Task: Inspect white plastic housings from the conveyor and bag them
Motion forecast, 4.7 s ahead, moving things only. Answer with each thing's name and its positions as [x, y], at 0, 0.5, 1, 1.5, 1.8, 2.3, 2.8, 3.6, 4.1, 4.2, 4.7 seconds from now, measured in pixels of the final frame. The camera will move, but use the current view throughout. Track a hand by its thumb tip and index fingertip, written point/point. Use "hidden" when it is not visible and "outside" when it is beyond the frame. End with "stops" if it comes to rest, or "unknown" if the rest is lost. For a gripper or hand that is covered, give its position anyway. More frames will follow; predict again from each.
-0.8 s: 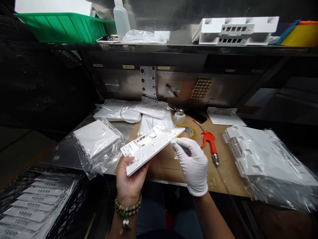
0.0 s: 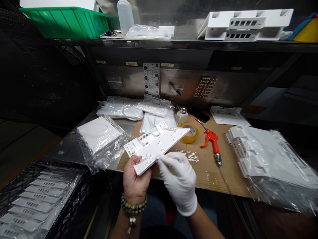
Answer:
white plastic housing: [155, 146] [154, 146] [157, 146] [154, 148] [155, 146] [146, 154] [150, 161] [165, 163] [168, 166] [168, 168] [163, 156]
small white wipe: [158, 157] [175, 143] [168, 162] [152, 176] [152, 176] [190, 154] [202, 140] [193, 132] [168, 138] [164, 140] hidden
left hand: [142, 156]/[142, 140] [141, 157]/[141, 140] [142, 144]/[152, 137] [141, 143]/[153, 136] [139, 145]/[147, 137] [122, 153]/[128, 146] [125, 162]/[127, 149] [153, 163]/[143, 148] [167, 161]/[159, 141] [167, 160]/[158, 141] [158, 151]/[147, 137]
right hand: [163, 159]/[160, 154] [177, 149]/[175, 145] [173, 167]/[172, 159] [156, 180]/[151, 176] [160, 176]/[155, 171] [191, 158]/[190, 154] [204, 143]/[203, 140] [196, 136]/[195, 132] [173, 144]/[170, 137] [174, 144]/[170, 136] [186, 128]/[189, 131]

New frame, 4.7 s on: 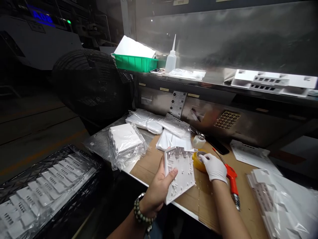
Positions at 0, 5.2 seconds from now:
white plastic housing: [179, 173] [198, 174]
left hand: [177, 166]/[166, 151] [183, 146]/[186, 146]
right hand: [201, 154]/[204, 159] [210, 197]/[215, 186]

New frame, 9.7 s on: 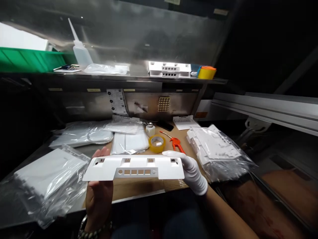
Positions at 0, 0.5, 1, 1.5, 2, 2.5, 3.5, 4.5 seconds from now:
white plastic housing: [134, 167] [140, 180] [148, 180] [149, 182] [131, 175] [114, 167] [121, 168] [138, 177]
small white wipe: hidden hidden hidden hidden hidden [160, 138] [124, 175] hidden
right hand: [172, 165]/[169, 154] [169, 177]/[169, 167] [178, 176]/[175, 168] [172, 176]/[171, 167] [158, 144]/[157, 143] [159, 139]/[159, 137] [127, 179]/[125, 174] unknown

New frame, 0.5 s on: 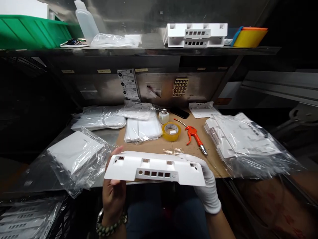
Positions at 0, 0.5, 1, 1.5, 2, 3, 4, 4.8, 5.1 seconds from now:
white plastic housing: [155, 169] [165, 171] [165, 171] [146, 162] [128, 153] [136, 155] [154, 166] [158, 162] [156, 165]
small white wipe: hidden hidden hidden hidden [176, 125] [139, 164] hidden hidden hidden
right hand: [188, 169]/[188, 158] [198, 169]/[195, 160] [190, 168]/[189, 158] [172, 131]/[172, 130] [175, 127]/[175, 124] [143, 167]/[141, 163] unknown

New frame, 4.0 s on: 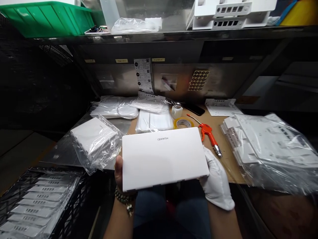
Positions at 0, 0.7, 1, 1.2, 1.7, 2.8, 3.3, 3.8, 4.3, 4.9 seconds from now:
white plastic housing: [164, 158] [169, 155] [166, 158] [171, 158] [171, 157] [141, 146] [141, 138] [148, 141] [141, 145] [146, 155]
small white wipe: hidden hidden hidden hidden hidden [177, 105] [162, 107] [144, 166] [192, 141] [199, 134]
left hand: [117, 155]/[136, 146] [143, 143]/[143, 141] [141, 152]/[140, 147] [150, 166]/[145, 158] [116, 148]/[134, 141] [115, 144]/[127, 135] [122, 138]/[132, 132] [135, 141]/[136, 131] [117, 148]/[121, 136] [121, 155]/[125, 146]

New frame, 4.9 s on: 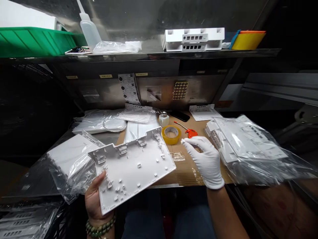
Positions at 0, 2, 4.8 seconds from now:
white plastic housing: [133, 169] [148, 165] hidden
orange air blow gun: [191, 133] [191, 133] [185, 164]
left hand: [106, 173]/[109, 163] [109, 157]/[135, 146] unknown
right hand: [184, 143]/[182, 141] [173, 132]/[175, 131] [181, 165]/[180, 162]

